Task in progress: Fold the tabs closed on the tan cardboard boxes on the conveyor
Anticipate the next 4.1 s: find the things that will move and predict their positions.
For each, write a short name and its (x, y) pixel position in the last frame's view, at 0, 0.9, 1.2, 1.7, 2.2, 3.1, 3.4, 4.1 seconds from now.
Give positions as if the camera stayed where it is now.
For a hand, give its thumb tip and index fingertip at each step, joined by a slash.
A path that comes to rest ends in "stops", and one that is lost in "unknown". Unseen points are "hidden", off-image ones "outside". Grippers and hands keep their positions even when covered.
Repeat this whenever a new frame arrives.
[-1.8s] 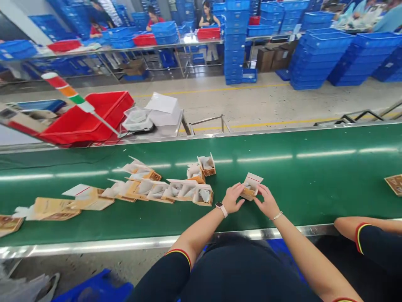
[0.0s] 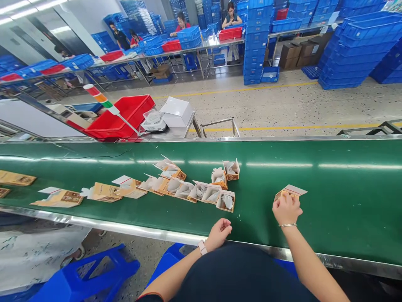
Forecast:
small tan cardboard box: (288, 196) (375, 197) stops
small tan cardboard box: (231, 170) (292, 201) (316, 205) (323, 204) (336, 212) (386, 220) stops
small tan cardboard box: (219, 178) (219, 178) (219, 178) (219, 178) (219, 178) (219, 178) (285, 182) (275, 241)
left hand: (233, 228)/(229, 226) (278, 227)/(274, 208) (291, 215)/(293, 203) (304, 214)/(301, 209) (308, 223)/(306, 220) (320, 242)/(312, 234) (321, 274)/(318, 268) unknown
right hand: (279, 200)/(278, 202) (287, 193)/(282, 191) (297, 216)/(294, 209) (311, 214)/(301, 206) (309, 223)/(305, 210) (303, 191)/(305, 182) (287, 175)/(285, 177) (285, 254)/(289, 240)

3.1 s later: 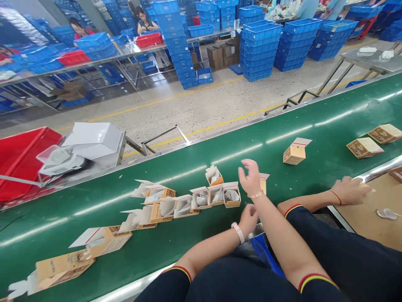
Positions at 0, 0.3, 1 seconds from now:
small tan cardboard box: (214, 176) (215, 173) (217, 233)
left hand: (262, 210)/(258, 205) (262, 238)/(262, 233) unknown
right hand: (239, 174)/(239, 165) (224, 164)/(223, 166) (233, 238)/(233, 223)

